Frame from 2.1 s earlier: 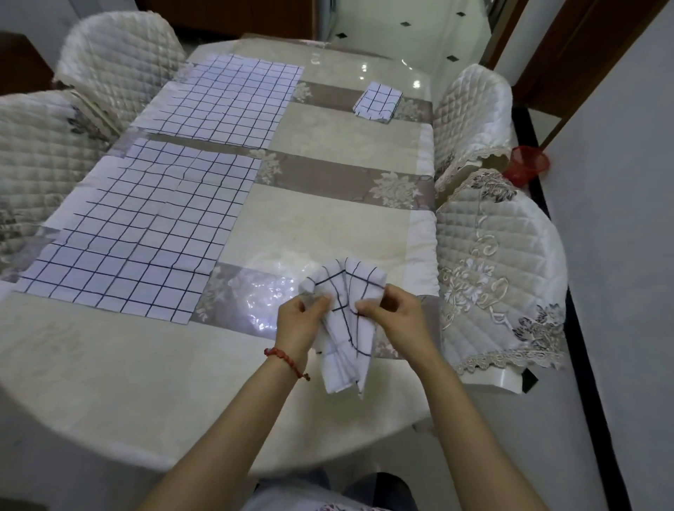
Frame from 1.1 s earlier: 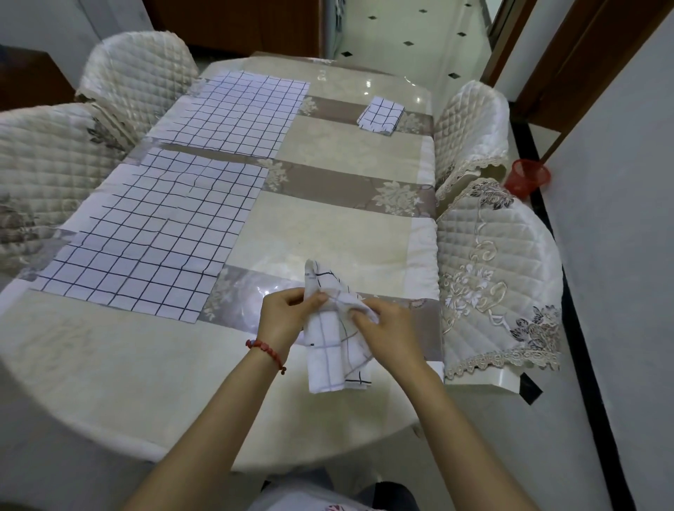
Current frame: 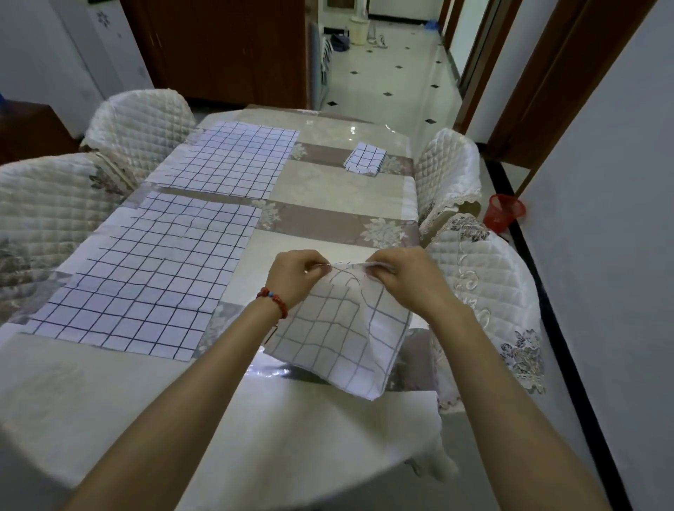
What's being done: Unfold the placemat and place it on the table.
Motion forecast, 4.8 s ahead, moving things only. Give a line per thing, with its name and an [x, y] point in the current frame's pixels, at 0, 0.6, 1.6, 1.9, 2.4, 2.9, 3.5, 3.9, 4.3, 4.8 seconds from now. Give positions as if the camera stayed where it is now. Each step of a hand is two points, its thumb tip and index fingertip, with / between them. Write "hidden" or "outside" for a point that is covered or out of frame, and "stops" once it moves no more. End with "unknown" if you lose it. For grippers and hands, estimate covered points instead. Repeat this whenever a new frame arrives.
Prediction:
white grid-patterned placemat: [342, 327] [354, 289] [350, 213] [337, 248] [302, 333] [292, 370] [286, 368] [305, 355] [315, 360] [315, 351]
left hand: [328, 266]/[326, 267] [323, 241]/[316, 234] [262, 108]/[254, 109] [234, 232]/[241, 222] [203, 401]/[213, 386] [176, 452]/[164, 438] [220, 414]/[201, 404] [262, 403]/[222, 395] [283, 392]/[251, 385] [300, 383]/[265, 379]
right hand: [369, 263]/[364, 265] [386, 218]/[378, 216] [436, 110]/[432, 107] [407, 255]/[400, 246] [348, 423]/[338, 412] [321, 461]/[314, 424] [338, 287]/[346, 298] [357, 275]/[354, 268] [387, 288]/[393, 293] [387, 268]/[390, 273]

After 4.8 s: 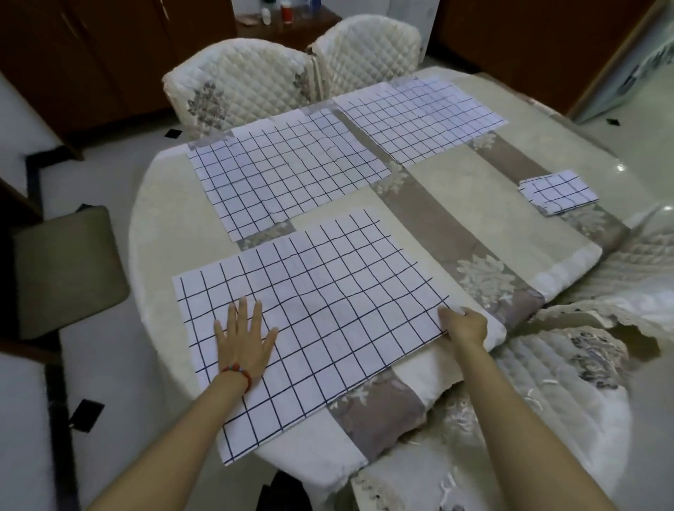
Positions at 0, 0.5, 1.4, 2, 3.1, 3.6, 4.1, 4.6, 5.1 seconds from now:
white grid-patterned placemat: [305, 316] [372, 296] [387, 281] stops
white grid-patterned placemat: [557, 192] [557, 192] [557, 192] [557, 192] [557, 192] [557, 192] [557, 192] [557, 192] [540, 196]
left hand: [273, 326]/[256, 299] [330, 308]/[308, 285] [352, 291]/[331, 271] [367, 289]/[337, 273] [344, 267]/[313, 257] [347, 265]/[321, 250] [393, 271]/[360, 262] [511, 242]/[490, 228] [509, 251]/[488, 234]
right hand: [443, 312]/[442, 319] [484, 282]/[486, 285] [445, 257]/[444, 243] [413, 246]/[411, 227] [421, 263]/[414, 240] [422, 262]/[414, 240] [433, 253]/[425, 232] [554, 189]/[550, 180] [569, 188]/[566, 190]

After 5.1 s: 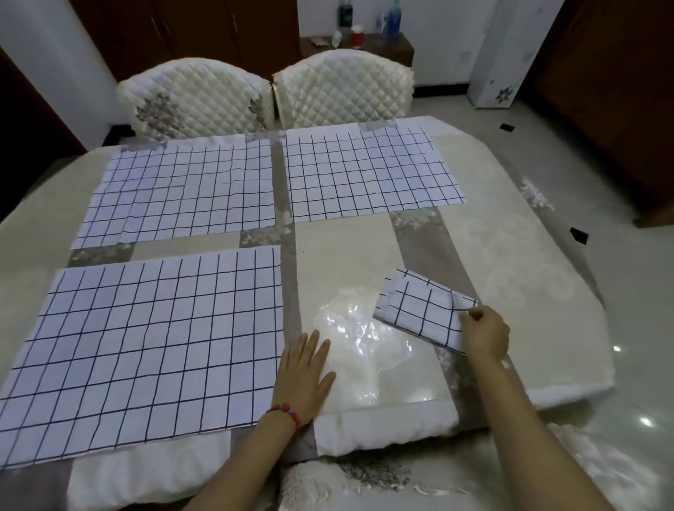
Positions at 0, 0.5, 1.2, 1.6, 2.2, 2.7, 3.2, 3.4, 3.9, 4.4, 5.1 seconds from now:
white grid-patterned placemat: [427, 310] [364, 296] [308, 283] [356, 351] [323, 320] [323, 317] [332, 308] [348, 337] [370, 370] [369, 302] [401, 241]
left hand: [331, 367]/[324, 334] [357, 297]/[326, 243] [231, 229]/[234, 245] [366, 307]/[344, 281] [269, 276]/[283, 288] [319, 295]/[308, 233] [270, 242]/[268, 265] [277, 235]/[228, 203] [351, 261]/[360, 281] [270, 242]/[275, 241] [228, 230]/[224, 232]
right hand: [465, 314]/[466, 314] [374, 279]/[379, 279] [384, 302]/[387, 310] [333, 289]/[354, 298] [352, 320]/[370, 325] [330, 279]/[348, 286] [414, 281]/[411, 282] [392, 266]/[413, 293] [350, 276]/[384, 288] [425, 207]/[442, 223] [571, 213]/[572, 196]

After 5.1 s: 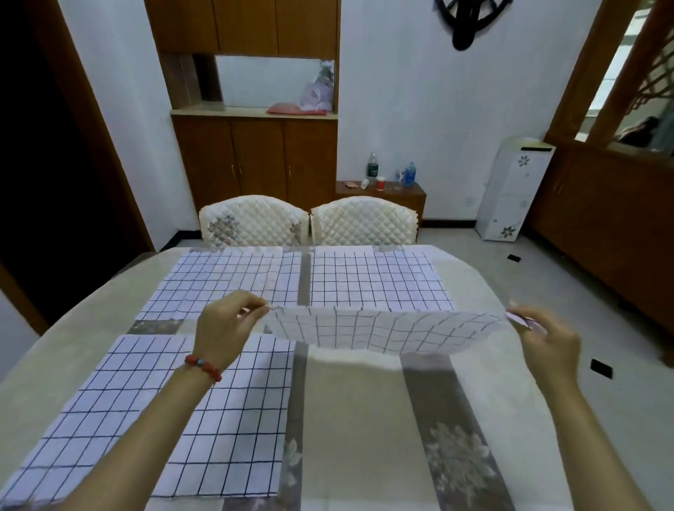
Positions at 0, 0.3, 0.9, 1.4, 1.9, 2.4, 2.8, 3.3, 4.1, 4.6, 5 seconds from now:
white grid-patterned placemat: [384, 330] [391, 367] [397, 398] [392, 408] [397, 410] [397, 411] [397, 411] [407, 413] stops
left hand: [267, 306]/[264, 307] [291, 385]/[284, 394] [302, 429]/[306, 423] [312, 397]/[290, 390] [300, 397]/[304, 401] [365, 425]/[346, 393] [365, 427]/[347, 394] [380, 411]/[363, 389] [375, 415]/[360, 394] [328, 389]/[313, 369] [281, 388]/[269, 369]
right hand: [508, 321]/[506, 309] [512, 408]/[501, 390] [532, 436]/[510, 421] [486, 400]/[506, 402] [497, 396]/[500, 402] [496, 394]/[503, 392] [497, 392]/[508, 382] [427, 391]/[429, 368] [404, 370]/[408, 350] [399, 395]/[405, 368] [398, 394]/[405, 368]

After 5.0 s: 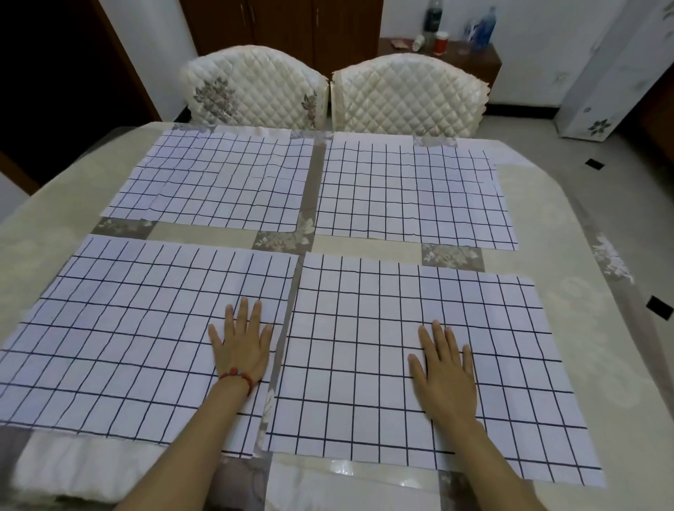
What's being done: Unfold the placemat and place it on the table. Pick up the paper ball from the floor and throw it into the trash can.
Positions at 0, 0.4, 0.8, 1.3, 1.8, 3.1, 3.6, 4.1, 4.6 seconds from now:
left hand: [265, 323]/[253, 298] [274, 322]/[262, 297] [358, 345]/[351, 313] [398, 360]/[394, 325] [401, 363]/[395, 326] outside outside outside outside
right hand: [413, 353]/[428, 322] [413, 354]/[428, 323] [413, 354]/[426, 322] [415, 354]/[425, 323] [513, 403]/[522, 382] outside outside outside outside

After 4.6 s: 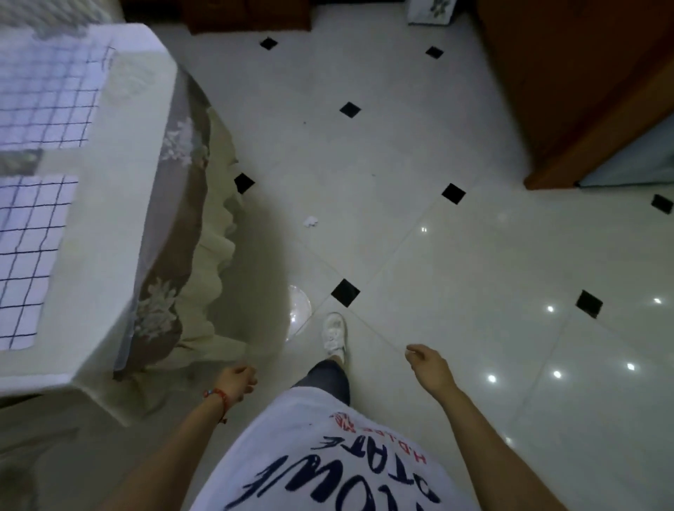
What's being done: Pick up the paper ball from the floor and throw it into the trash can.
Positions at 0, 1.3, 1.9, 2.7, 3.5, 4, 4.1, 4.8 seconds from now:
crumpled white paper ball: [311, 222] [311, 222] [311, 222] [318, 210] [343, 149] [359, 211] [370, 229] [342, 328]
left hand: [253, 369]/[259, 374] [306, 207]/[311, 213] [305, 254]/[308, 257] [307, 234]/[309, 235] [364, 225]/[362, 229] [483, 300]/[476, 301] [503, 318]/[496, 317] [476, 470]/[470, 460]
right hand: [407, 352]/[405, 348] [346, 155]/[345, 159] [312, 217]/[303, 215] [317, 209]/[314, 211] [345, 150]/[345, 153] [365, 208]/[364, 213] [375, 227]/[375, 231] [348, 328]/[352, 331]

